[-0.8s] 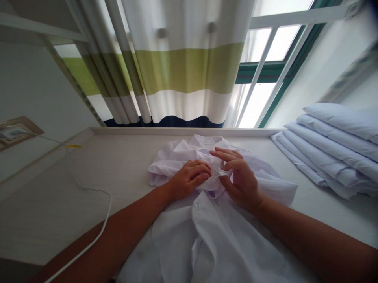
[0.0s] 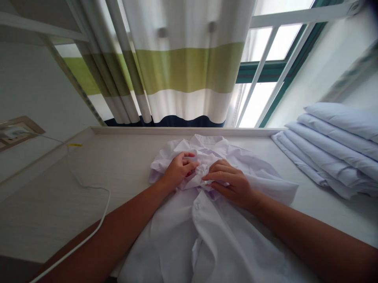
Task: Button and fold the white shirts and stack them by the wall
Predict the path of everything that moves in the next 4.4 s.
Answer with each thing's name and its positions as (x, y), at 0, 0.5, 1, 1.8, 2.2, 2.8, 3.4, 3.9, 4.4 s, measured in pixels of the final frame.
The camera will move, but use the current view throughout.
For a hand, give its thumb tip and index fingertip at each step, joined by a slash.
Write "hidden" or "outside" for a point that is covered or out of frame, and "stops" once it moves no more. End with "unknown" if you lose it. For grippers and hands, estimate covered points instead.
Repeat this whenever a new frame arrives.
left hand: (201, 163)/(197, 158) (201, 162)/(198, 165) (205, 165)/(206, 167) (206, 170)/(205, 170) (206, 170)/(207, 173) (206, 167)/(207, 170) (212, 174)/(210, 169) (210, 171)/(207, 166) (211, 170)/(207, 167)
right hand: (209, 184)/(202, 182) (209, 184)/(201, 183) (207, 170)/(205, 171) (208, 170)/(213, 170) (209, 170)/(213, 171) (209, 170)/(213, 171) (210, 168)/(211, 164) (209, 168)/(212, 167) (209, 168)/(212, 168)

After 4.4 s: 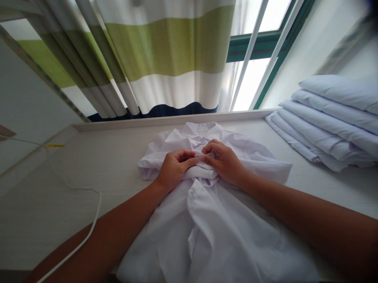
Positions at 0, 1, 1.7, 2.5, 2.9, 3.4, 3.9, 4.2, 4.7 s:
left hand: (202, 158)/(199, 156) (202, 159)/(197, 158) (202, 160)/(197, 159) (201, 161)/(196, 161) (203, 163)/(198, 163) (201, 160)/(194, 163) (199, 159)/(194, 159) (199, 160)/(194, 160) (199, 162)/(196, 164)

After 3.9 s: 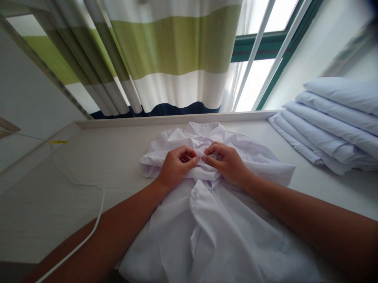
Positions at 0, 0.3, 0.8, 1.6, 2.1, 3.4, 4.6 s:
left hand: (202, 158)/(197, 158) (202, 159)/(197, 159) (202, 161)/(199, 163) (200, 157)/(202, 157) (200, 159)/(202, 162) (195, 149)/(190, 160) (205, 163)/(191, 151)
right hand: (203, 157)/(205, 158) (202, 157)/(205, 159) (202, 159)/(205, 160) (205, 158)/(207, 159) (204, 160)/(206, 162) (207, 153)/(205, 153) (213, 152)/(207, 151)

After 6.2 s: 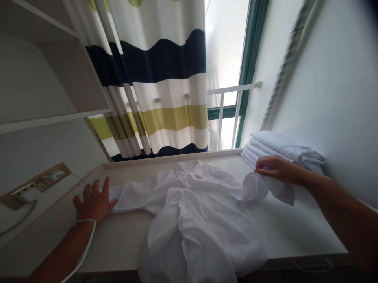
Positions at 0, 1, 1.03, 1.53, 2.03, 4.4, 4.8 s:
white long-sleeved button-up shirt: (190, 208) (192, 225) (192, 226) (191, 229) (191, 231) (196, 257) (193, 240)
left hand: (116, 193)/(108, 179) outside outside outside outside outside (160, 186)/(159, 183)
right hand: (254, 172)/(260, 174) outside outside outside outside outside (218, 182)/(216, 177)

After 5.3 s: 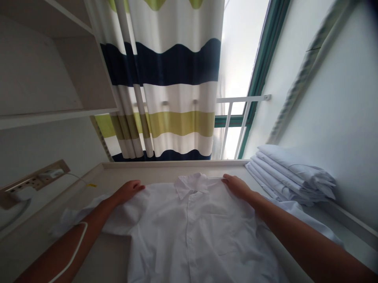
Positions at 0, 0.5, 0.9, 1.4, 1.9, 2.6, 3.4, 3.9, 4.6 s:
white long-sleeved button-up shirt: (190, 232) (181, 227) (183, 225) (181, 220) (181, 221) (180, 221) (181, 221) (181, 219) (180, 223)
left hand: (145, 186)/(135, 190) (147, 188)/(142, 188) (175, 178)/(171, 180) (174, 171)/(174, 175) (172, 175)/(171, 179) (171, 173)/(170, 177) (170, 172)/(167, 178) (171, 172)/(168, 176) (177, 194)/(181, 196)
right hand: (223, 180)/(224, 183) (209, 179)/(212, 178) (196, 176)/(198, 178) (197, 167)/(197, 166) (197, 164)/(197, 166) (197, 164)/(196, 167) (188, 179)/(192, 177) (189, 174)/(190, 166) (193, 193)/(193, 181)

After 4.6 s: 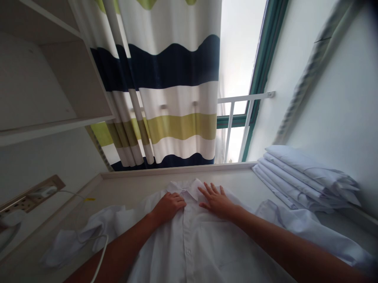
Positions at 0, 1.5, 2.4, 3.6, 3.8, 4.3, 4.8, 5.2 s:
white long-sleeved button-up shirt: (187, 238) (188, 243) (198, 235) (202, 243) (202, 247) (219, 252) (232, 253) (235, 255)
left hand: (182, 206)/(187, 207) (175, 217)/(179, 208) (244, 208)/(239, 198) (266, 272)/(263, 234) (267, 274)/(264, 234) (336, 202)/(337, 201) outside outside
right hand: (199, 204)/(198, 189) (337, 258)/(333, 253) outside outside outside outside outside outside

